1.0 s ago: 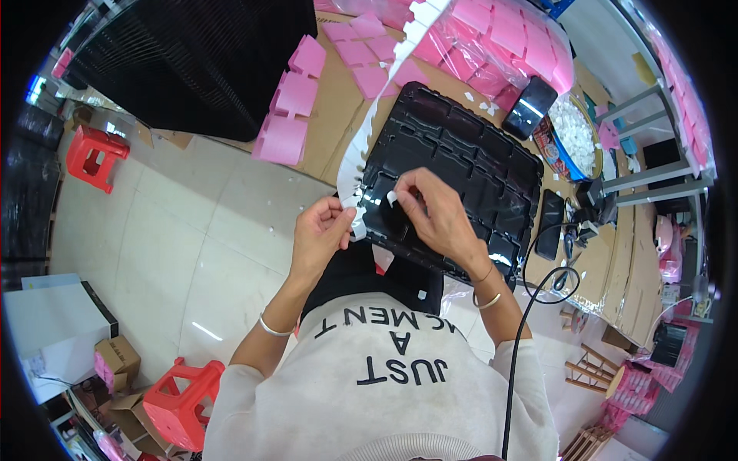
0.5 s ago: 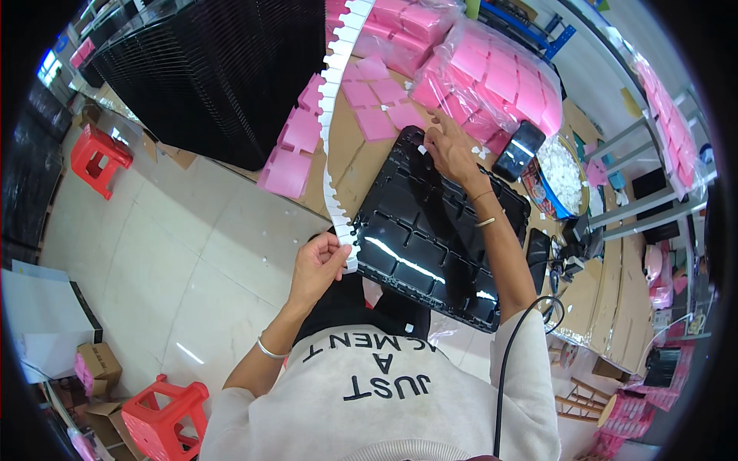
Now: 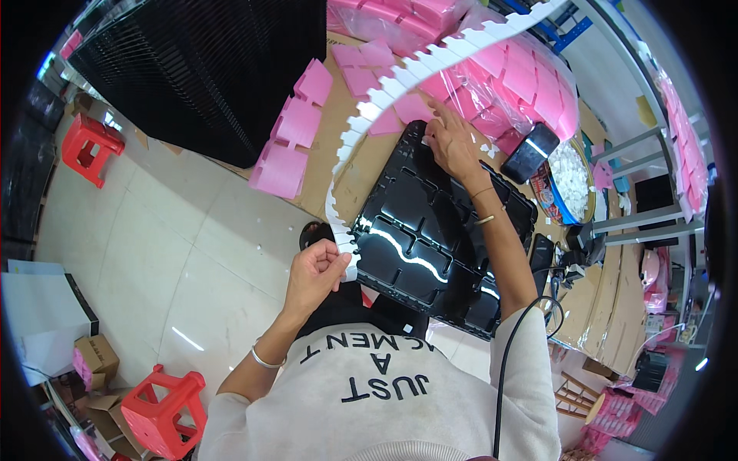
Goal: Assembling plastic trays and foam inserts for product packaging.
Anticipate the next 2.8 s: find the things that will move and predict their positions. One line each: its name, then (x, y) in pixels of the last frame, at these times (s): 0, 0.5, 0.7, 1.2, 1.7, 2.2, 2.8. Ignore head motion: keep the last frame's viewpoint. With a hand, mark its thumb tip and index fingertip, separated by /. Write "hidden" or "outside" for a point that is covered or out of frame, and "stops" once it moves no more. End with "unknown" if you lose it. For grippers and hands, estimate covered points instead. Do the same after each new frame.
long white strip of adhesive tabs: (369, 112) (302, 120) (291, 116) (365, 114) (343, 147) (286, 157) (356, 168)
small white adhesive tab: hidden hidden hidden hidden (376, 267) (379, 269) (374, 247)
left hand: (349, 255)/(344, 260) (350, 257)/(345, 262) (349, 257)/(345, 263) (351, 248)/(348, 254) (364, 265)/(362, 267) (325, 253)/(329, 256) (307, 264)/(305, 270)
right hand: (429, 137)/(432, 131) (432, 139)/(434, 135) (429, 137)/(429, 132) (424, 152)/(424, 147) (381, 267)/(383, 257) (394, 267)/(395, 265) (384, 241)/(387, 238)

